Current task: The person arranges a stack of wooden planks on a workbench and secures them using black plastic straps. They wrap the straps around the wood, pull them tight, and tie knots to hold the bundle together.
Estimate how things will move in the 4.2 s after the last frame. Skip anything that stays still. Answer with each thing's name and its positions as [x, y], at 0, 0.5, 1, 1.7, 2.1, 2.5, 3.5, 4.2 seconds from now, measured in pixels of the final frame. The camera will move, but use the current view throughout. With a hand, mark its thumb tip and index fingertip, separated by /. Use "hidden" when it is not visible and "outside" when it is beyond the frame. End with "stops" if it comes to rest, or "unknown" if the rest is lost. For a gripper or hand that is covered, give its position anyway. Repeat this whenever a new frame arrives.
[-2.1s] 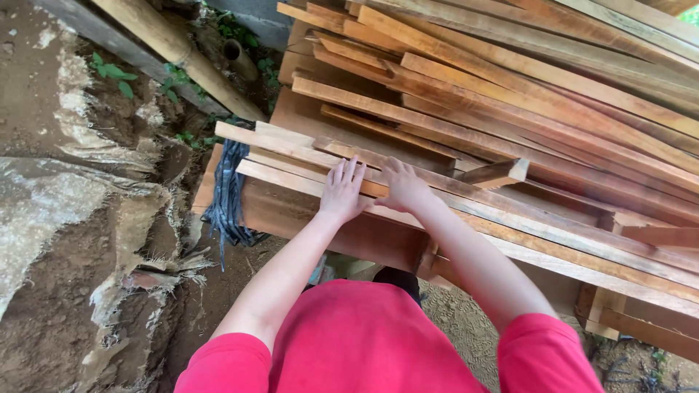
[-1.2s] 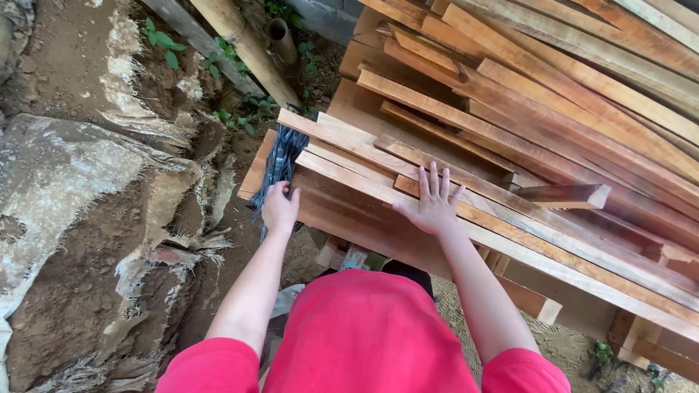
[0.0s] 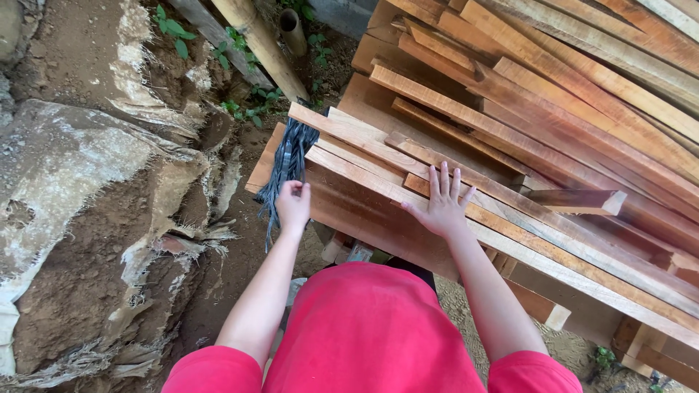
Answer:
black plastic strap: [291, 180] [353, 179] [487, 168] [492, 220] [485, 215] [483, 220] [519, 226] [533, 218]
left hand: [309, 186]/[304, 186] [407, 233]/[401, 229] [431, 232]/[434, 239] [439, 226]/[442, 220] [434, 223]/[444, 215] [451, 245]/[455, 255] [512, 257]/[509, 270] [530, 245]/[531, 254]
right hand: [405, 204]/[434, 168] [375, 198]/[386, 175] [481, 164]/[479, 154] [479, 153]/[481, 170] [490, 167]/[491, 181] [514, 194]/[500, 186] [518, 190]/[511, 192] [533, 180]/[522, 184]

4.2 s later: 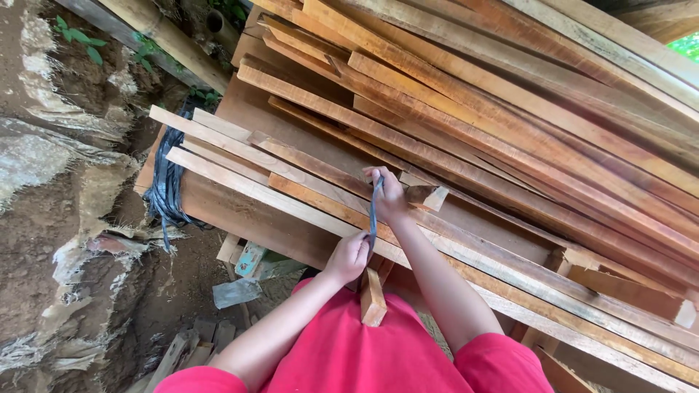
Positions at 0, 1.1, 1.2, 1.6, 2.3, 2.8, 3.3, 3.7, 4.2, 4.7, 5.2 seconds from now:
black plastic strap: [374, 212] [355, 143] [354, 131] [366, 144] [362, 144] [350, 149] [360, 212] [353, 186] [351, 179] [360, 177] [363, 190]
left hand: [367, 240]/[370, 249] [353, 231]/[357, 244] [350, 246]/[352, 258] [345, 253]/[344, 266] [362, 252]/[361, 269] [366, 207]/[366, 231] [385, 164]/[376, 177] [372, 199]/[367, 207] [368, 177]/[370, 180] [369, 179]/[367, 179] [374, 180]/[371, 181]
right hand: [374, 172]/[366, 176] [375, 176]/[373, 175] [377, 174]/[375, 173] [370, 175]/[369, 179] [367, 181]/[370, 180] [370, 176]/[367, 175] [365, 193]/[367, 194] [375, 178]/[371, 186] [379, 169]/[373, 176] [373, 182]/[373, 171] [380, 187]/[376, 187]

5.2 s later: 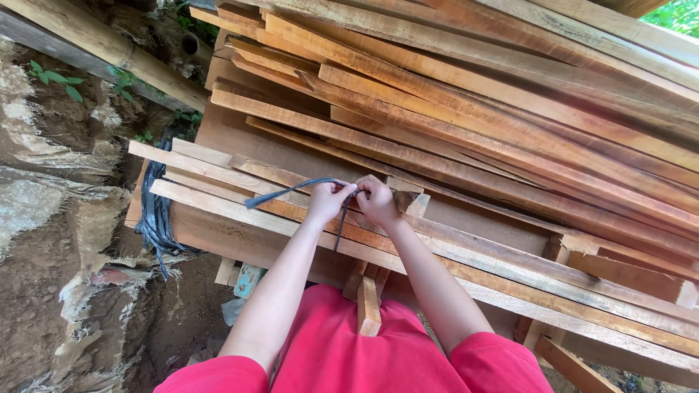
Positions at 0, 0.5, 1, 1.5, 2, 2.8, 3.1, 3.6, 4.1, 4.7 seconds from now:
black plastic strap: [345, 199] [346, 199] [347, 196] [340, 201] [343, 190] [341, 225] [358, 207] [360, 197] [355, 199] [355, 205]
left hand: [354, 188]/[352, 189] [349, 181]/[347, 185] [340, 175]/[346, 179] [342, 211]/[343, 222] [345, 200]/[346, 218] [338, 224]/[341, 203] [352, 199]/[354, 198] [354, 191]/[357, 202] [356, 208]/[354, 218] [353, 209]/[352, 217]
right hand: [362, 194]/[358, 195] [354, 198]/[350, 191] [352, 181]/[347, 184] [347, 172]/[344, 178] [354, 167]/[350, 173] [353, 173]/[347, 179] [355, 170]/[348, 180] [351, 174]/[346, 182] [357, 169]/[349, 178] [354, 161]/[347, 171]

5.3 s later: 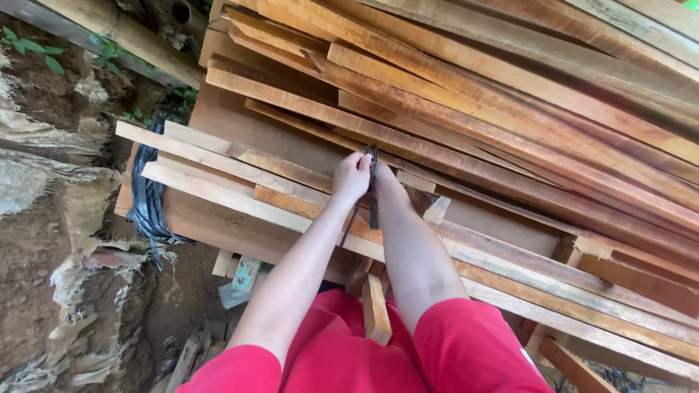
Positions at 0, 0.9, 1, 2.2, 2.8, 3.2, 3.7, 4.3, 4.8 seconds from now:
black plastic strap: [371, 180] [369, 219] [370, 220] [358, 201] [362, 172] [370, 174] [370, 177] stops
left hand: [371, 156]/[369, 163] [368, 221]/[368, 225] [367, 222]/[367, 225] [341, 172]/[354, 174] [365, 123]/[374, 130] [388, 124]/[395, 131] [383, 162]/[390, 144] [349, 184]/[354, 181] [358, 182]/[353, 188]
right hand: [363, 180]/[363, 177] [364, 183]/[366, 193] [365, 190]/[366, 198] [364, 186]/[361, 181] [365, 187]/[363, 183] stops

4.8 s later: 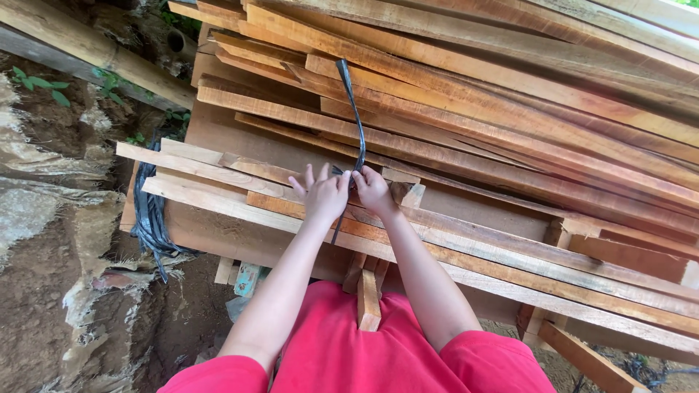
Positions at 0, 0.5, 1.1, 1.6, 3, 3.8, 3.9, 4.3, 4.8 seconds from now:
black plastic strap: [355, 171] [357, 177] [355, 181] [345, 207] [348, 192] [350, 194] [351, 189] stops
left hand: [345, 173]/[342, 181] [347, 180]/[346, 184] [351, 184]/[348, 185] [352, 185]/[349, 187] [355, 187]/[352, 184] [358, 180]/[351, 181] [358, 175]/[350, 176] [354, 168]/[351, 167] [361, 174]/[352, 166]
right hand: [355, 173]/[351, 180] [356, 172]/[353, 181] [355, 189]/[353, 179] [358, 188]/[355, 188] [358, 193]/[355, 177] [360, 193]/[364, 195] [359, 190]/[365, 193] [358, 205]/[361, 208] [357, 205]/[358, 203]

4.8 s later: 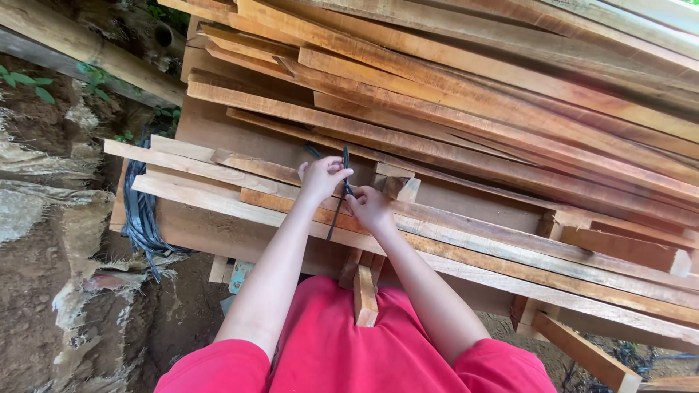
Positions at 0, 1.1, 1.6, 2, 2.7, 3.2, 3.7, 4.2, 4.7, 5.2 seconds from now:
black plastic strap: [346, 186] [345, 184] [347, 185] [347, 184] [346, 180] [340, 189] [342, 187] [339, 176] [339, 175] [330, 193]
bundle of long wooden planks: [395, 226] [395, 226] [395, 226] [395, 226] [395, 226] [395, 226] [395, 226] [395, 226] [395, 226] [381, 233]
left hand: [353, 170]/[343, 162] [349, 170]/[344, 171] [350, 169]/[345, 171] [350, 169]/[343, 170] [350, 167]/[343, 170] [346, 165]/[344, 168] [346, 163]/[343, 167] [328, 165]/[324, 167] [345, 183]/[338, 185] [300, 205]/[295, 191]
right hand: [349, 201]/[350, 199] [353, 186]/[352, 187] [350, 203]/[356, 191] [348, 192]/[354, 192] [346, 187]/[351, 191] [346, 196]/[350, 201] [344, 193]/[351, 199] [341, 171]/[350, 161] [342, 164]/[341, 167] [328, 168]/[338, 150]

